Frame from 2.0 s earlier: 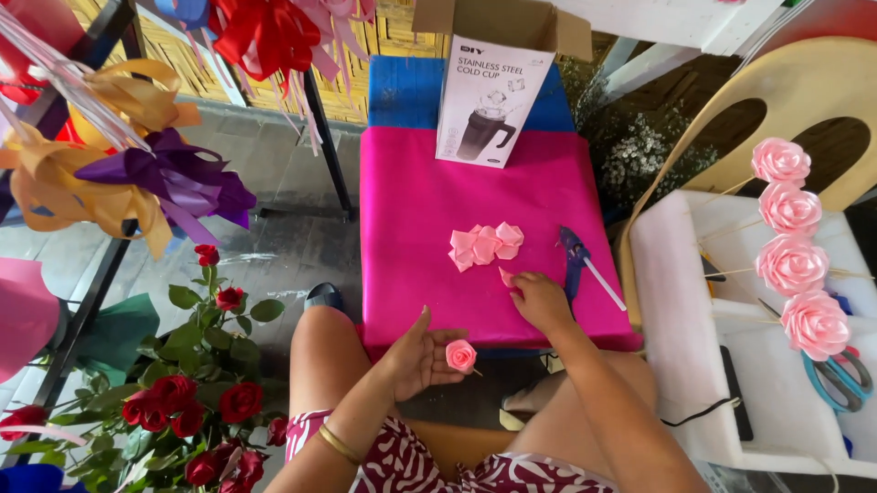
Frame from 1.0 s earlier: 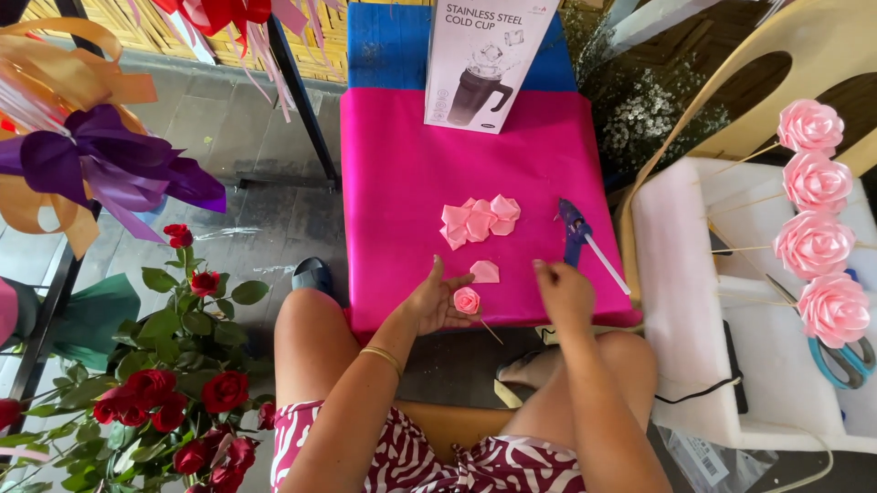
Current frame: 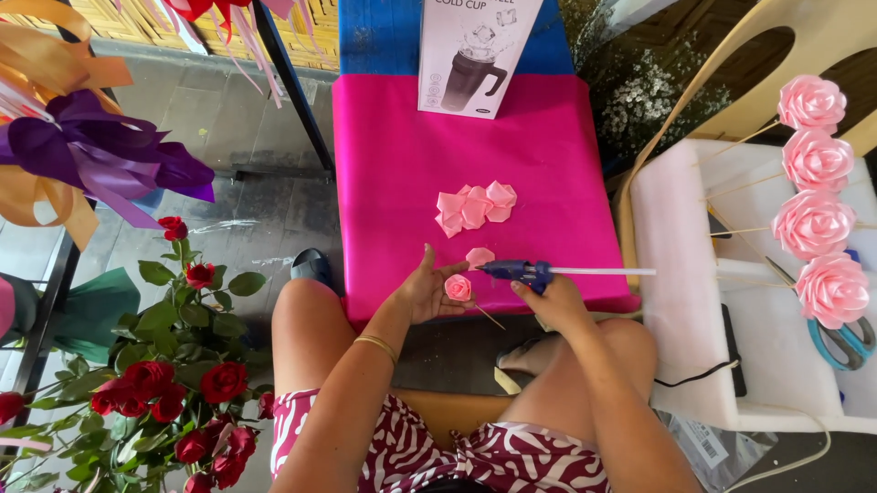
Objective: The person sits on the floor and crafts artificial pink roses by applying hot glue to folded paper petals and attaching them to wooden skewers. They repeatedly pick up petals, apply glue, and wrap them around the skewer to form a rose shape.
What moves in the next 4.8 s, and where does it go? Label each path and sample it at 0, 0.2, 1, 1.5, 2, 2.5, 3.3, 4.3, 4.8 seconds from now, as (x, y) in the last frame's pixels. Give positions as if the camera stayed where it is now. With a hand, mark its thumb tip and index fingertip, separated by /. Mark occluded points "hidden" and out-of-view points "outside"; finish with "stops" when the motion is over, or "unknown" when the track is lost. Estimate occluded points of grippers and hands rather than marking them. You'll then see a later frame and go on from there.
pink rose on wooden skewer: (458, 288) (458, 287) (459, 286) (458, 285) (458, 286) (458, 287) (459, 288) (538, 473) (537, 467)
blue hot glue gun: (522, 273) (518, 273) (516, 272) (527, 272) (535, 271) (587, 208) (579, 221) stops
folded pink petal: (480, 256) (480, 256) (480, 256) (480, 256) (480, 256) (480, 256) (477, 259) (585, 445) (576, 467)
left hand: (423, 245)/(469, 265) (423, 244)/(469, 265) (423, 243)/(469, 264) (424, 243)/(469, 264) (423, 242)/(469, 263) (423, 244)/(467, 263) (432, 243)/(467, 263) (530, 492)/(534, 392) (541, 490)/(538, 385)
right hand: (511, 286)/(527, 287) (507, 285)/(523, 291) (506, 284)/(524, 290) (519, 284)/(537, 287) (527, 284)/(545, 288) (579, 215)/(581, 226) (485, 254)/(484, 248) (595, 470)/(625, 474) (591, 490)/(615, 490)

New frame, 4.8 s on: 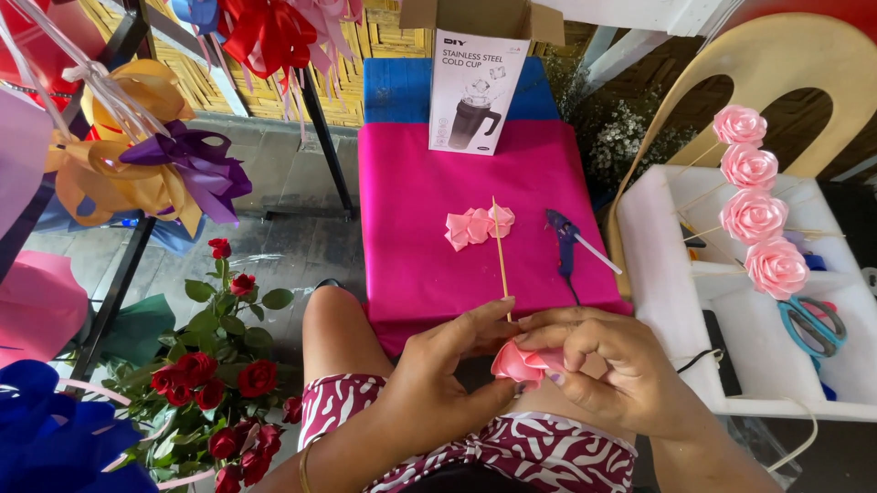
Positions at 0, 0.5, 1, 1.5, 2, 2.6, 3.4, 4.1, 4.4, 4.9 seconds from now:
pink rose on wooden skewer: (515, 363) (489, 337) (486, 324) (493, 321) (496, 325) (508, 338) (515, 344) (500, 317) (536, 337) (522, 335)
folded pink petal: (544, 360) (530, 312) (525, 314) (516, 320) hidden hidden hidden hidden hidden hidden
left hand: (520, 386)/(514, 304) (497, 346)/(508, 327) (498, 327)/(500, 322) (499, 320)/(493, 315) (503, 326)/(489, 328) (517, 342)/(496, 294) (522, 344)/(501, 298) (504, 318)/(492, 288) (523, 373)/(543, 340) (526, 367)/(534, 362)
right hand: (553, 370)/(572, 373) (564, 316)/(544, 279) (540, 324)/(543, 344) (520, 337)/(512, 337) (511, 339)/(516, 335) (506, 362)/(500, 334) (502, 361)/(497, 342) (514, 342)/(513, 320) (511, 367)/(527, 384) (502, 369)/(509, 391)

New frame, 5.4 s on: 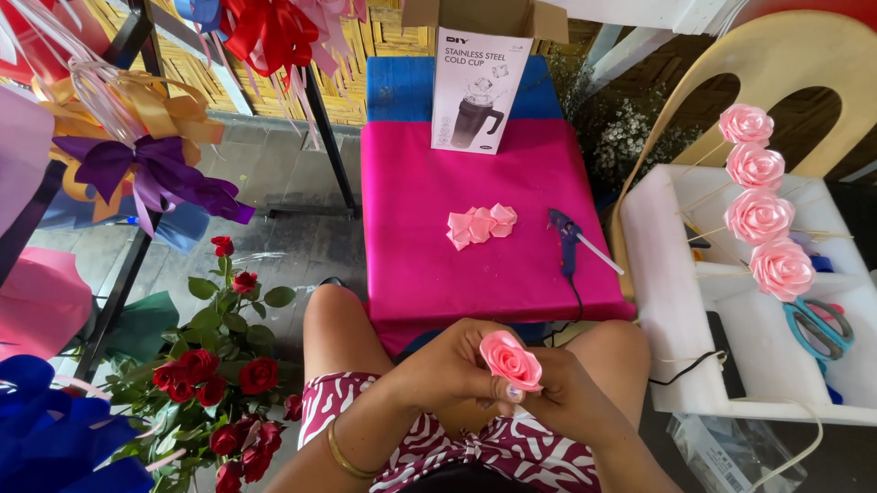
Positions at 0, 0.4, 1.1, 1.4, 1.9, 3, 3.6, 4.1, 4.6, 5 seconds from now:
pink rose on wooden skewer: (511, 362) (512, 353) (448, 324) (463, 327) (444, 309) (467, 307) stops
blue hot glue gun: (567, 231) (567, 231) (567, 231) (567, 231) (567, 231) (563, 231) (514, 274) (520, 273) (530, 271) (564, 235)
folded pink petal: (458, 238) (458, 238) (458, 238) (453, 231) (476, 255) (484, 273) stops
left hand: (525, 397)/(531, 385) (484, 319)/(523, 332) (448, 321)/(463, 308) (409, 279)/(470, 303) (399, 267)/(458, 284) (434, 262)/(475, 280) stops
right hand: (494, 394)/(487, 396) (506, 357)/(499, 353) (496, 288)/(497, 286) (450, 242)/(450, 222) (489, 262)/(487, 257) (551, 242)/(561, 249) (511, 295)/(524, 297) (515, 291)/(529, 293) (525, 288)/(540, 290) (559, 247)/(568, 256)

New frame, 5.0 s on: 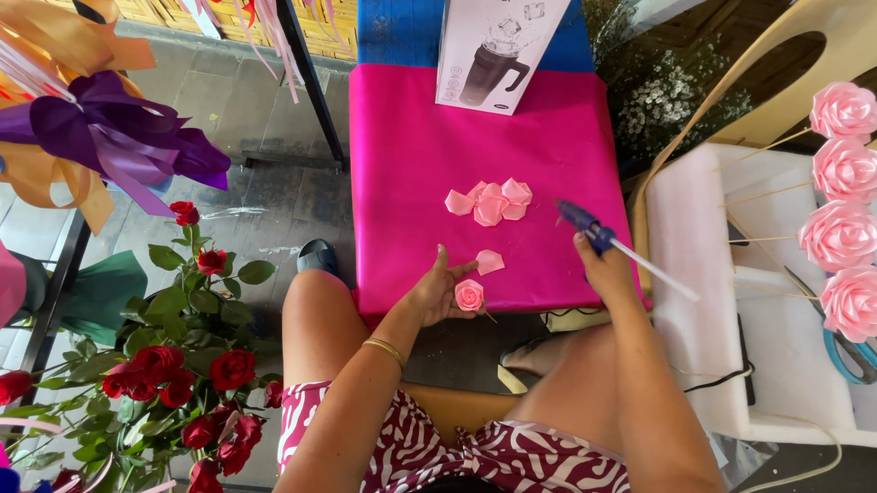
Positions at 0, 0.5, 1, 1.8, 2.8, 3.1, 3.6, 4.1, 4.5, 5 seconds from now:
pink rose on wooden skewer: (469, 294) (470, 296) (473, 291) (529, 436) (507, 407) (506, 379) (513, 372) (511, 367) (524, 381) (533, 394)
folded pink petal: (489, 262) (489, 262) (489, 260) (576, 404) (564, 397) (556, 364) (543, 370) hidden hidden hidden
left hand: (438, 245)/(478, 264) (439, 247)/(478, 265) (444, 245)/(479, 265) (529, 444)/(514, 354) (530, 417)/(557, 390) (518, 378)/(524, 375) (517, 364)/(516, 355) (522, 359)/(502, 375) (537, 385)/(505, 321) (548, 398)/(511, 314)
right hand: (577, 237)/(585, 245) (559, 267)/(580, 288) (497, 258)/(497, 252) (590, 420)/(613, 423) (600, 385)/(574, 339) (568, 377)/(554, 362) (546, 389)/(545, 386) (531, 381)/(534, 369) (528, 407)/(518, 375) (521, 411)/(515, 388)

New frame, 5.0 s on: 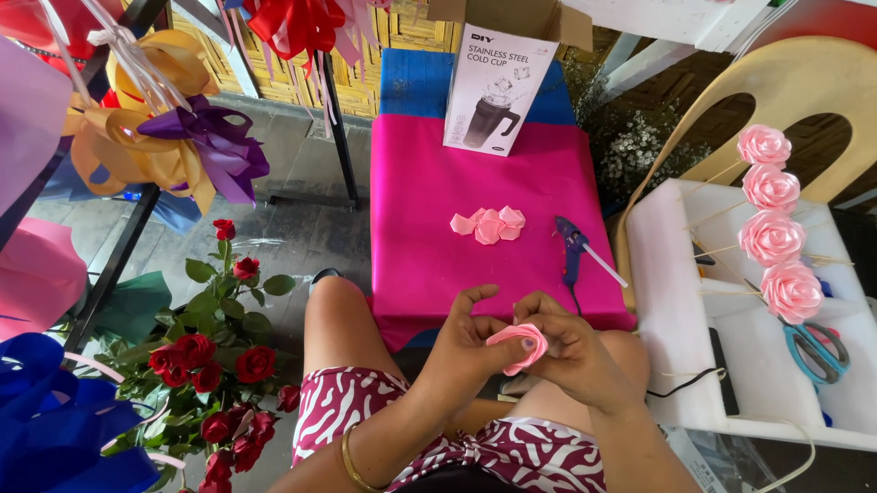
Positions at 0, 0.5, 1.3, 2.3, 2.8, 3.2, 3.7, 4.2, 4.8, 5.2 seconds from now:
pink rose on wooden skewer: (519, 348) (499, 320) (514, 345) (457, 338) (432, 310) (447, 269) (455, 266) (452, 254) stops
blue hot glue gun: (571, 240) (571, 240) (571, 240) (571, 240) (571, 240) (571, 240) (571, 240) (571, 240) (572, 240) (523, 264)
folded pink petal: (486, 233) (486, 233) (486, 233) (486, 233) (484, 227) (484, 232) (479, 240) (479, 262) stops
left hand: (530, 345)/(502, 292) (504, 315)/(491, 283) (530, 365)/(532, 345) (471, 323)/(490, 321) (440, 289)/(453, 309) (456, 261)/(459, 267) (475, 261)/(464, 265) (468, 271)/(456, 256) stops
right hand: (510, 360)/(505, 341) (520, 345)/(521, 291) (509, 357)/(504, 350) (491, 322)/(480, 308) (498, 236)/(490, 212) (502, 241)/(503, 237) (486, 243)/(490, 242) (493, 266)/(495, 271) (549, 256)/(578, 250) (520, 282)/(528, 286)

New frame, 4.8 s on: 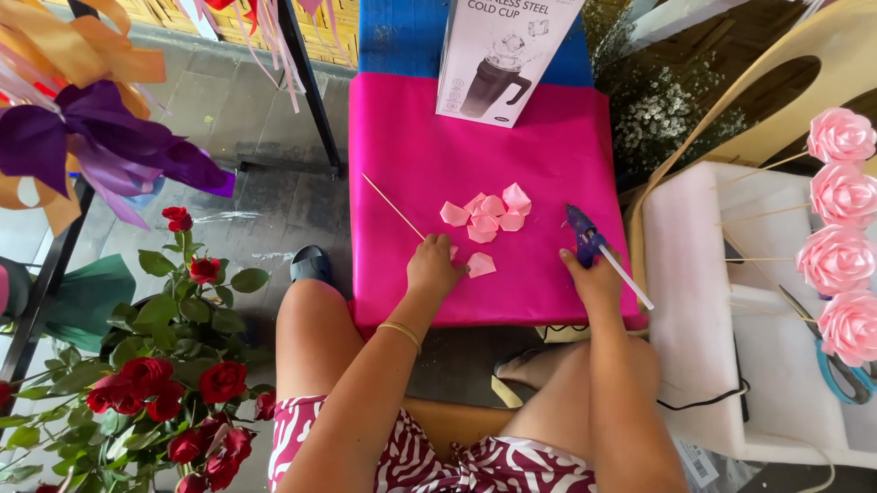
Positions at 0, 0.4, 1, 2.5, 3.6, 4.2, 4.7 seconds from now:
pink rose on wooden skewer: (447, 252) (446, 253) (446, 253) (445, 252) (502, 365) (546, 454) (547, 456)
blue hot glue gun: (585, 236) (530, 270) (515, 280) (581, 229) (613, 256) stops
folded pink petal: (481, 264) (481, 264) (481, 264) (481, 264) (582, 321) (594, 442) (577, 461)
left hand: (465, 271)/(448, 253) (466, 273)/(448, 253) (465, 272)/(447, 252) (463, 271)/(445, 251) (512, 376)/(511, 313) (530, 454)/(543, 395) (543, 457)/(545, 391)
right hand: (558, 252)/(591, 245) (524, 288)/(533, 291) (506, 295)/(524, 302) (569, 232)/(576, 250) (595, 334)/(608, 332) (604, 450)/(628, 464) (596, 463)/(614, 464)

